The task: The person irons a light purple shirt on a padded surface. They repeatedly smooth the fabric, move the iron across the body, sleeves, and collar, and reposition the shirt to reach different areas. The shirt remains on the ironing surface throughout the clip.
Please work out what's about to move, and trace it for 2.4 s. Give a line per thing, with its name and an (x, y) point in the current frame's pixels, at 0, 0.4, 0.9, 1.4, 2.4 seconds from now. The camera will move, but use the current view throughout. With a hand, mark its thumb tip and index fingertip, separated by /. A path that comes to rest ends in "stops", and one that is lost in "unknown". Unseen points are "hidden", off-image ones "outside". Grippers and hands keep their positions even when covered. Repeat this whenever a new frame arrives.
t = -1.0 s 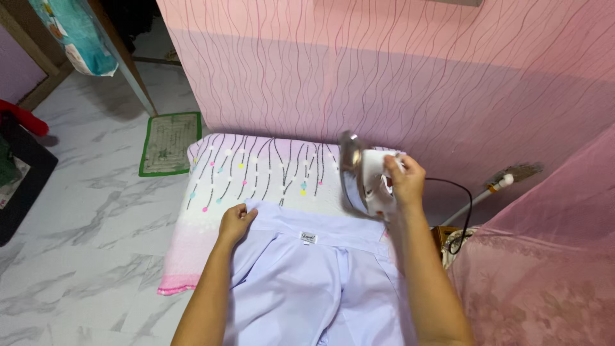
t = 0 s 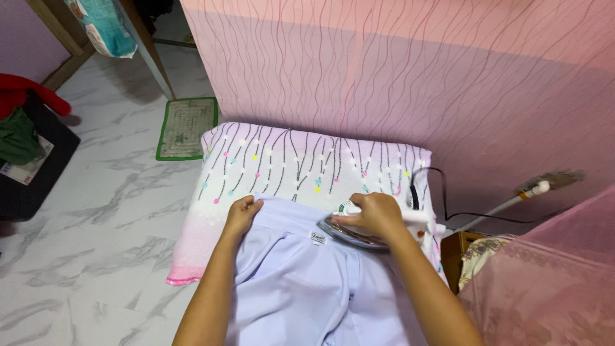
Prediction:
white clothes iron: (370, 226) (345, 223) (307, 214) (299, 212) (291, 210)
light purple shirt: (317, 279) (310, 280) (304, 282) (297, 283) (290, 283)
left hand: (262, 202)/(252, 213) (259, 202)/(254, 211) (233, 243)/(228, 249) (229, 234)/(225, 242) (227, 233)/(224, 241)
right hand: (334, 223)/(357, 210) (310, 222)/(332, 208) (266, 207)/(291, 195) (259, 211)/(281, 192) (251, 206)/(278, 193)

